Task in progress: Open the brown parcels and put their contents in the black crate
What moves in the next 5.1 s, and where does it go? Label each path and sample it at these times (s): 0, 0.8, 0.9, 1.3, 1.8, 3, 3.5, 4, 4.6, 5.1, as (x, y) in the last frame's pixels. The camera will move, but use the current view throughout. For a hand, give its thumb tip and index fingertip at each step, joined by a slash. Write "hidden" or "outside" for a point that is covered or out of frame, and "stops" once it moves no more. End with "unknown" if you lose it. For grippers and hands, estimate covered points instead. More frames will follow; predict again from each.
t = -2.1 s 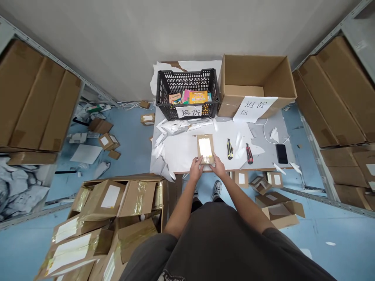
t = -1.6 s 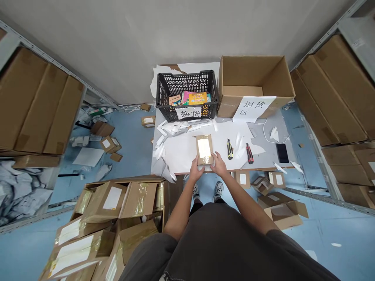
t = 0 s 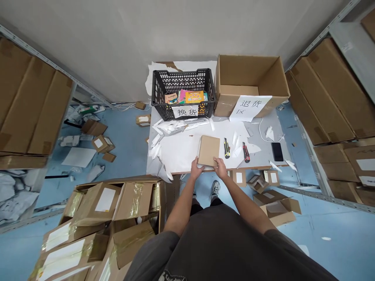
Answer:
small taped brown parcel with white labels: (209, 151) (202, 153) (203, 154) (204, 151) (205, 154) (203, 146) (203, 146) (203, 153) (202, 150) (202, 148)
left hand: (204, 165)/(197, 154) (202, 169)/(200, 158) (202, 170)/(195, 157) (205, 172)/(200, 158) (201, 170)/(199, 159) (198, 145)/(196, 137) (199, 154)/(197, 143) (198, 147)/(192, 138) (199, 165)/(196, 152) (198, 153)/(195, 145)
right hand: (214, 166)/(213, 158) (210, 168)/(207, 157) (209, 169)/(209, 157) (203, 163)/(212, 151) (211, 165)/(213, 154) (210, 142)/(212, 136) (210, 156)/(210, 146) (210, 144)/(212, 136) (209, 165)/(208, 153) (210, 151)/(210, 145)

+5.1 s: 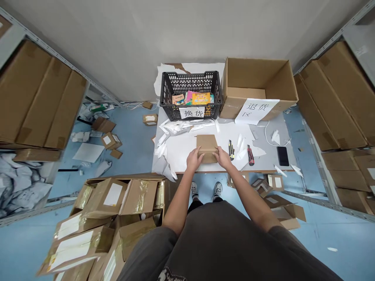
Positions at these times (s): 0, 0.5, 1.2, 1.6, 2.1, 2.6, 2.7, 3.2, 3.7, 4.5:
small taped brown parcel with white labels: (207, 149) (209, 148) (208, 149) (205, 149) (205, 150) (205, 150) (205, 148) (205, 151) (205, 153) (201, 154)
left hand: (203, 154)/(200, 145) (205, 150)/(202, 142) (204, 156)/(201, 147) (201, 149)/(198, 141) (199, 164)/(198, 154) (199, 163)/(198, 153) (199, 160)/(197, 151) (198, 150)/(197, 142) (199, 157)/(193, 148) (198, 156)/(192, 149)
right hand: (214, 152)/(215, 146) (218, 143)/(218, 139) (215, 155)/(215, 147) (213, 147)/(212, 138) (211, 165)/(210, 155) (211, 163)/(210, 155) (212, 161)/(211, 154) (214, 149)/(213, 144) (209, 165)/(210, 153) (204, 152)/(202, 145)

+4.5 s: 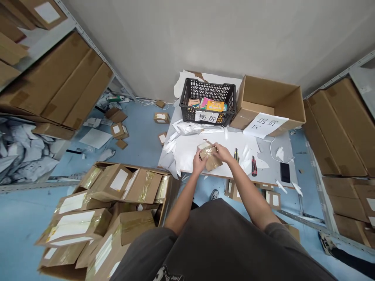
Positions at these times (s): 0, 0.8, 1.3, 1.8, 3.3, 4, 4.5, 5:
small taped brown parcel with white labels: (209, 155) (204, 146) (205, 146) (203, 148) (203, 149) (204, 149) (206, 148) (207, 149)
yellow and black utility knife: (236, 156) (236, 156) (236, 156) hidden (201, 141) (208, 152) (213, 159) (216, 166)
left hand: (207, 157)/(201, 150) (203, 161)/(201, 150) (205, 160)/(203, 150) (200, 150)/(196, 141) (201, 147)/(197, 137) stops
right hand: (213, 153)/(211, 147) (221, 157)/(222, 149) (239, 158)/(240, 157) unknown

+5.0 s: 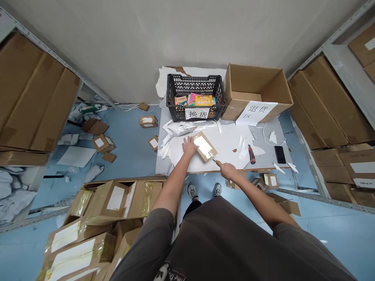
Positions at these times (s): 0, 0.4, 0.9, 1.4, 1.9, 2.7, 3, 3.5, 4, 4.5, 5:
yellow and black utility knife: (217, 162) (227, 149) (226, 150) (219, 152) (223, 160) (221, 152) (221, 152) (220, 148) (216, 154) (209, 138) (213, 143)
left hand: (198, 146)/(194, 137) (202, 160)/(210, 150) (210, 159)/(209, 148) (210, 158)/(209, 149) (212, 154)/(209, 144) (209, 151)/(208, 144) (209, 152)/(208, 145) (208, 150)/(208, 146) (203, 149)/(204, 144) (201, 156)/(195, 149) (200, 159)/(204, 156)
right hand: (223, 169)/(216, 160) (228, 151)/(227, 150) (224, 147)/(225, 149) (220, 152)/(222, 156) (222, 157)/(224, 163) (222, 153)/(222, 151) (221, 153)/(221, 150) (222, 150)/(221, 148) (212, 155)/(215, 156) (206, 142)/(209, 141) unknown

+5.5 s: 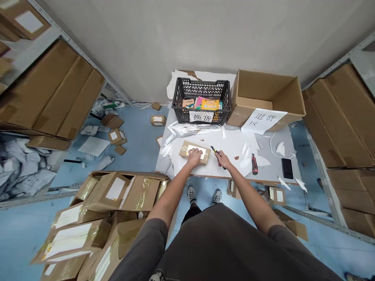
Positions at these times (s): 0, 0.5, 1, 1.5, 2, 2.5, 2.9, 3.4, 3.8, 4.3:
yellow and black utility knife: (217, 154) (213, 157) (214, 158) (214, 159) (218, 166) (216, 161) (215, 159) (218, 156) (235, 160) (230, 161)
left hand: (201, 163)/(202, 154) (202, 164)/(203, 151) (203, 164)/(204, 151) (201, 164)/(204, 153) (205, 161)/(205, 151) (203, 154)/(205, 149) (202, 155)/(204, 151) (202, 156)/(204, 151) (203, 152)/(203, 148) (198, 164)/(195, 150)
right hand: (216, 152)/(216, 154) (213, 158)/(214, 159) (214, 159)/(215, 159) (215, 160)/(216, 162) (217, 165)/(217, 169) (216, 162)/(216, 160) (215, 160)/(215, 158) (218, 157)/(218, 155) (238, 154)/(235, 158) (229, 158)/(231, 163)

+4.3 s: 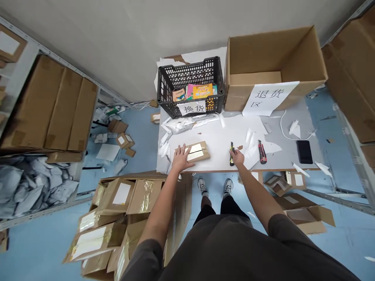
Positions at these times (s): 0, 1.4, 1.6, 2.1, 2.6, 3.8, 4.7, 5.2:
yellow and black utility knife: (232, 153) (211, 157) (206, 159) (201, 159) (193, 144) stops
left hand: (195, 162)/(191, 147) (189, 158)/(197, 159) (191, 157)/(195, 158) (189, 165)/(187, 144) stops
right hand: (230, 150)/(233, 155) (207, 152)/(211, 155) (205, 153)/(208, 156) (199, 152)/(202, 157) (193, 147)/(193, 144) (196, 153)/(195, 147) (195, 154)/(193, 142) (195, 154)/(192, 142)

